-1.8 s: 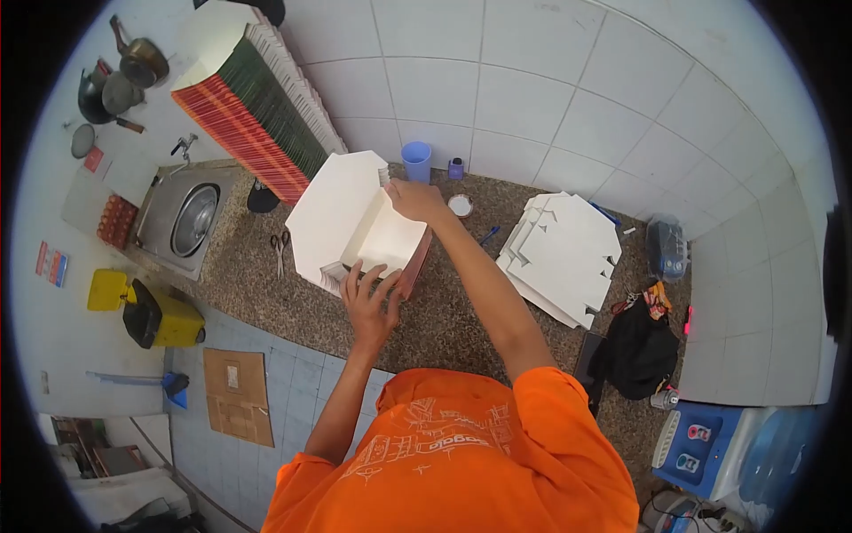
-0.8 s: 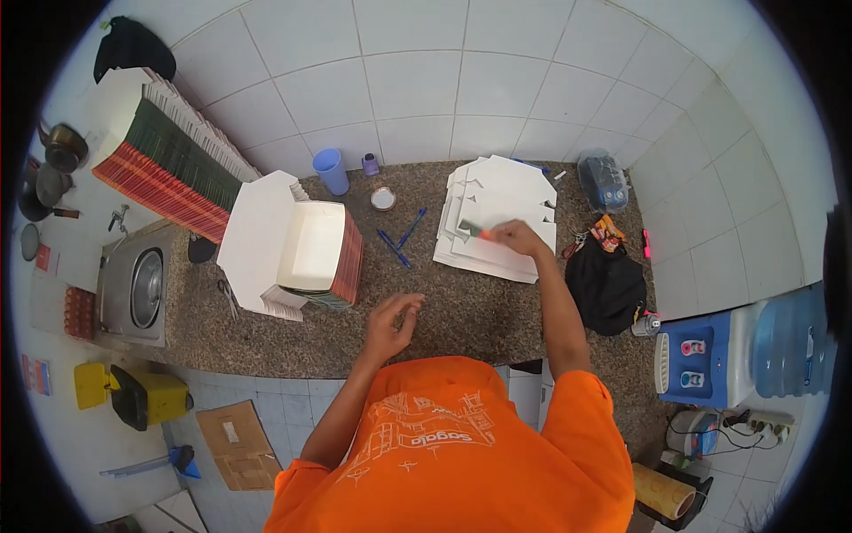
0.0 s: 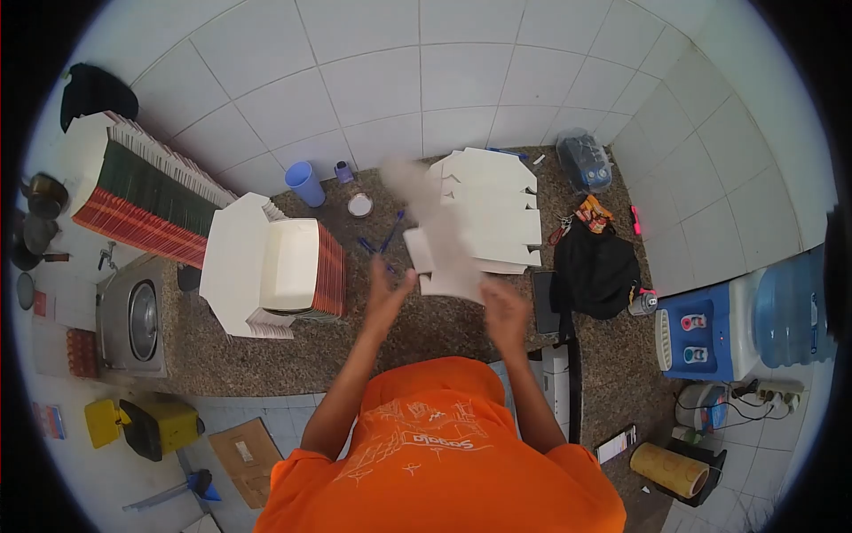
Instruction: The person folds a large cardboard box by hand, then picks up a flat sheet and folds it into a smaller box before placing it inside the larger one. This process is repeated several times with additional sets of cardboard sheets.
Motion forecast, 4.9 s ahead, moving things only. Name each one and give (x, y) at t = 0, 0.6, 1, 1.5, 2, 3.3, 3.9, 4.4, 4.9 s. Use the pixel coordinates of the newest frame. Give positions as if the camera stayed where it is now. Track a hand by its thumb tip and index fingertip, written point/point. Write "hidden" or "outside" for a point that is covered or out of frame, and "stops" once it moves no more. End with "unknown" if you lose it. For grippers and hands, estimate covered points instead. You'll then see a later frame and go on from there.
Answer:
red and green cardboard box: (439, 237) (409, 234) (421, 211) (447, 317) (449, 309) (448, 319) (432, 318) (416, 262) (415, 271)
left hand: (406, 271)/(383, 256) (435, 254)/(440, 253) (435, 248)/(455, 254) (435, 304)/(443, 296) (433, 288)/(438, 269) (433, 341)/(432, 341) (427, 320)/(432, 325) (409, 271)/(412, 264) (402, 265)/(423, 273)
right hand: (482, 291)/(486, 277) (453, 285)/(458, 260) (449, 279)/(454, 262) (458, 299)/(458, 289) (457, 298)/(456, 289) (464, 287)/(459, 263) (443, 309)/(439, 299) (425, 319)/(433, 303) (432, 300)/(429, 282)

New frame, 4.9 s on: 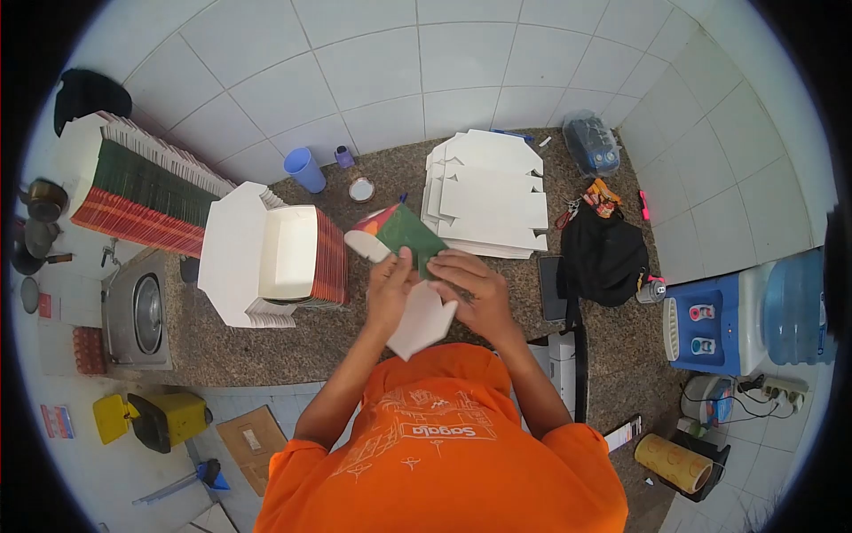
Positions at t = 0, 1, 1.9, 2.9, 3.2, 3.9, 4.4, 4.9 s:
red and green cardboard box: (410, 260) (415, 255) (238, 252) (250, 258) (249, 254) (249, 253) (260, 258) (261, 253)
left hand: (401, 251)/(423, 259) (406, 294)/(385, 242) (301, 308)/(292, 306) (293, 308)/(271, 310) (301, 308)/(266, 302) (299, 305)/(259, 306) (313, 302)/(305, 290) (313, 302)/(304, 288)
right hand: (433, 288)/(430, 269) (482, 245)/(466, 229) (285, 222)/(285, 213) (302, 305)/(307, 296) (262, 307)/(262, 291) (250, 290)/(266, 278) (268, 206)/(283, 208) (472, 247)/(465, 202)

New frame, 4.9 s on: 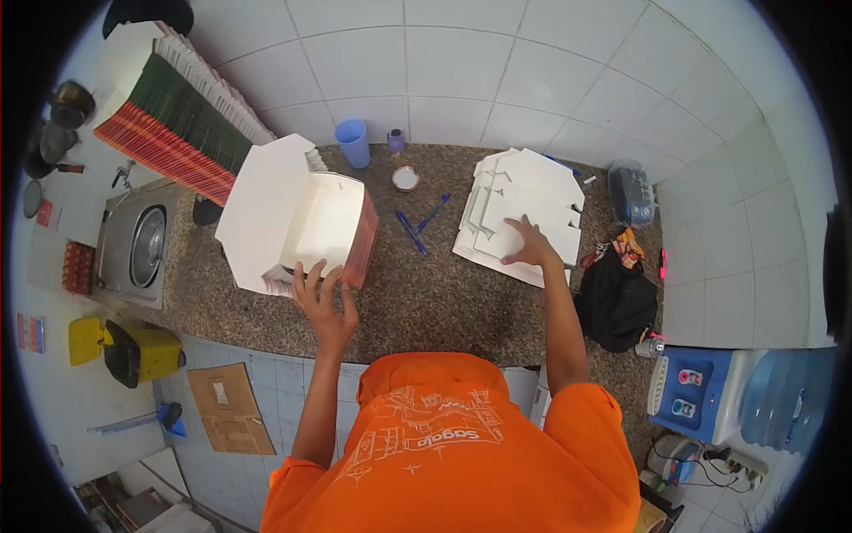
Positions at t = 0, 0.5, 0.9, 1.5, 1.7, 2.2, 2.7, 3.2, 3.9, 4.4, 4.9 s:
red and green cardboard box: (535, 207) (529, 208) (467, 271) (454, 237) (437, 241) (459, 229) (459, 331) (460, 330) (473, 268) (446, 339) (450, 338)
left hand: (342, 284)/(338, 269) (371, 308)/(365, 287) (437, 285)/(435, 276) (453, 263)/(460, 256) (463, 266)/(469, 262) (477, 279)/(490, 276) (455, 312)/(455, 290) (455, 313)/(456, 282) (426, 296)/(440, 275) (454, 341)/(455, 348) (465, 336)/(470, 330)
right hand: (502, 265)/(505, 219) (552, 216)/(547, 211) (492, 307)/(502, 293) (463, 328)/(481, 292) (487, 314)/(497, 290) (488, 295)/(498, 274) (481, 326)/(477, 305) (482, 318)/(489, 301) (531, 298)/(529, 280) (473, 344)/(464, 323) (480, 314)/(478, 304)

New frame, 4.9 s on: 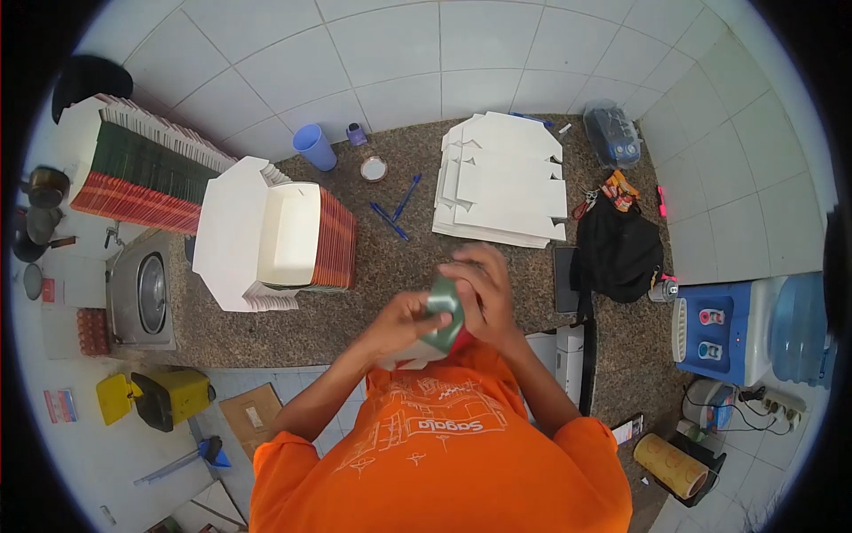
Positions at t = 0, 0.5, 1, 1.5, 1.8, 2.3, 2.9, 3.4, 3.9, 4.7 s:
red and green cardboard box: (439, 320) (417, 265) (449, 264) (446, 236) (437, 281) (302, 254) (255, 231) (261, 229) stops
left hand: (447, 315)/(453, 308) (406, 243)/(423, 252) (407, 259)/(434, 255) (429, 279)/(393, 213) (415, 321)/(433, 274) (333, 301)/(306, 275) (296, 297)/(287, 300) (294, 301)/(273, 294) (297, 287)/(254, 280) (315, 288)/(306, 276)
right hand: (451, 290)/(448, 280) (441, 280)/(449, 254) (463, 249)/(480, 229) (538, 192)/(488, 194) (480, 222)/(480, 216) (308, 235)/(302, 215) (298, 195)/(289, 170) (290, 301)/(290, 285) (264, 291)/(263, 277) (341, 169)/(350, 150)

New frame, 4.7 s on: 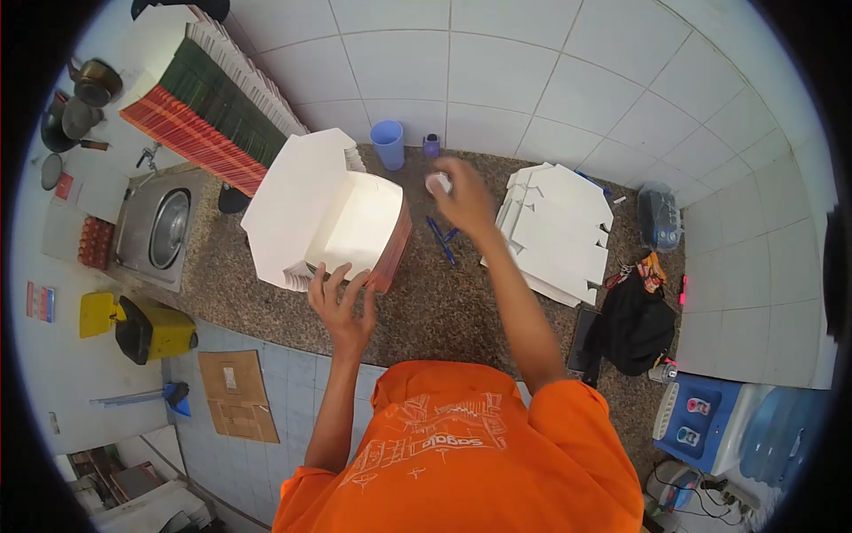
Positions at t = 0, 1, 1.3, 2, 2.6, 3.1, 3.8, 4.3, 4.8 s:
red and green cardboard box: (563, 231) (495, 262) (498, 265) (480, 236) (502, 234) (498, 227) (490, 343) (486, 319) (478, 347)
left hand: (367, 289)/(365, 276) (461, 291)/(460, 283) (474, 292)/(448, 266) (507, 285)/(519, 283) (508, 272)/(520, 275) (517, 279)/(526, 302) (482, 324)/(491, 297) (416, 287)/(443, 278) (479, 358)/(479, 357)
right hand: (428, 183)/(440, 166) (516, 318)/(525, 304) (528, 319)/(531, 300) (520, 315)/(536, 290) (502, 312)/(509, 292) (520, 294)/(534, 275) (506, 333)/(504, 324) (555, 317)/(554, 293) (505, 340)/(499, 315)

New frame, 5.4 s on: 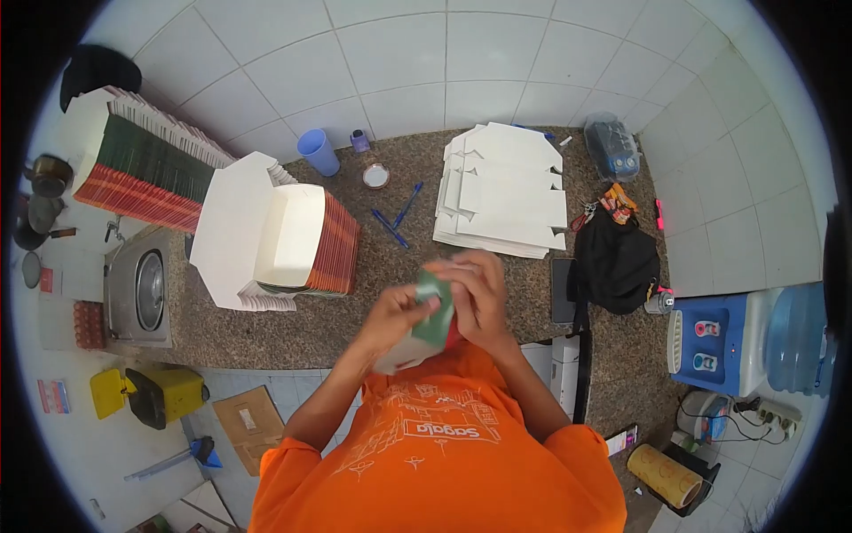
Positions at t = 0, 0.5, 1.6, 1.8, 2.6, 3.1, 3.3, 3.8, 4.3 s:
red and green cardboard box: (426, 320) (409, 267) (429, 240) (450, 276) (254, 230) (249, 233) (258, 233) (264, 229) (271, 232)
left hand: (435, 298)/(443, 298) (409, 243)/(422, 251) (415, 291)/(351, 220) (432, 331)/(449, 278) (295, 301)/(286, 298) (297, 299)/(282, 301) (295, 301)/(262, 290) (297, 291)/(256, 283) (321, 292)/(309, 281)
right hand: (443, 294)/(440, 285) (442, 282)/(445, 257) (500, 221)/(491, 205) (473, 222)/(473, 209) (298, 188)/(295, 176) (302, 303)/(303, 285) (291, 299)/(291, 282) (268, 297)/(272, 280) (280, 179)/(297, 182)

